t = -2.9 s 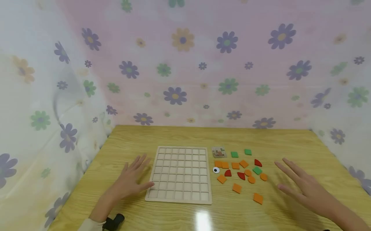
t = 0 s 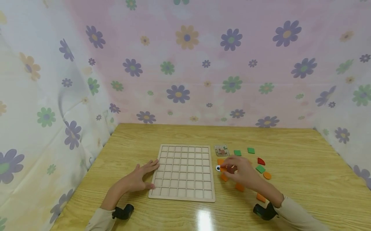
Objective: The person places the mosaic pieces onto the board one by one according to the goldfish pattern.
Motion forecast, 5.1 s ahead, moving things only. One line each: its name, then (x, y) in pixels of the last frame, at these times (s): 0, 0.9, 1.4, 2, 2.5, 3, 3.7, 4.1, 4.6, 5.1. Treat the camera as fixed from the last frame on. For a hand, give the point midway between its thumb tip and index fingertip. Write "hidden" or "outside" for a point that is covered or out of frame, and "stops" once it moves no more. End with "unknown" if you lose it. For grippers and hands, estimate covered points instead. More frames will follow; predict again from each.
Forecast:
orange round tile: (223, 169) (193, 164) (178, 161) (166, 160) (162, 162) stops
right hand: (226, 172) (194, 166) (180, 163) (167, 162) (163, 162) (166, 163) (178, 167) (187, 171) (200, 176) (218, 176)

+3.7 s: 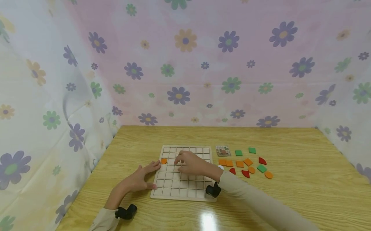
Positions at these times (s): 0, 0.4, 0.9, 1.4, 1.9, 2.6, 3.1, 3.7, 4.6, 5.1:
orange round tile: (251, 170) (251, 170) (251, 170) (251, 170) (251, 170) (251, 170) (251, 170) (250, 169) (244, 171) (232, 175)
right hand: (179, 168) (188, 171) (201, 176) (219, 175) (235, 172) (250, 172) (253, 173) (253, 174) (247, 173) (234, 176)

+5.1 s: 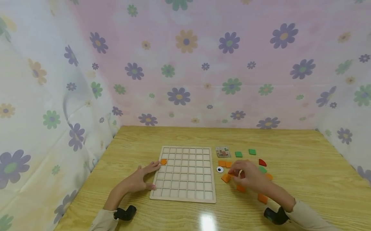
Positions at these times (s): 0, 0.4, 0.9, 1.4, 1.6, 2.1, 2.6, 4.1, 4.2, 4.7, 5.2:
orange round tile: (231, 176) (222, 177) (211, 178) (200, 179) (195, 179) (184, 179) (175, 178) (160, 176) stops
right hand: (234, 177) (224, 180) (212, 180) (202, 180) (197, 180) (186, 181) (176, 180) (162, 178) (162, 178) (167, 180) (178, 182)

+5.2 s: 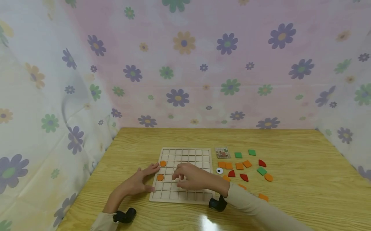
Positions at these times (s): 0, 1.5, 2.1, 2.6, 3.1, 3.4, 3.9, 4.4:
orange round tile: (268, 177) (268, 177) (268, 177) (268, 177) (268, 177) (268, 177) (267, 178) (259, 178)
right hand: (178, 184) (225, 180) (241, 176) (252, 174) (266, 177) (271, 180) (269, 180) (261, 180)

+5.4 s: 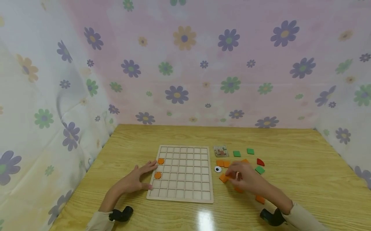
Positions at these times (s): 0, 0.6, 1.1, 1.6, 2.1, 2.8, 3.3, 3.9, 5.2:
orange round tile: (228, 178) (216, 179) (205, 180) (194, 182) (179, 183) (166, 184) stops
right hand: (231, 179) (218, 181) (207, 183) (195, 184) (180, 186) (166, 186) (166, 186) (178, 187) (184, 185)

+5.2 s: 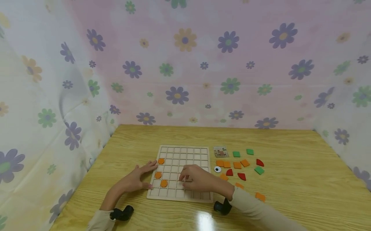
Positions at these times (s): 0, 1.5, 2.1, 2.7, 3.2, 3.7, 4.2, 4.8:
red quarter-circle tile: (242, 176) hidden (242, 176) (241, 177) (240, 179) (239, 179) (231, 174) (216, 170)
right hand: (184, 184) (235, 172) (245, 177) (242, 180) (243, 181) (242, 181) (234, 175) (220, 173)

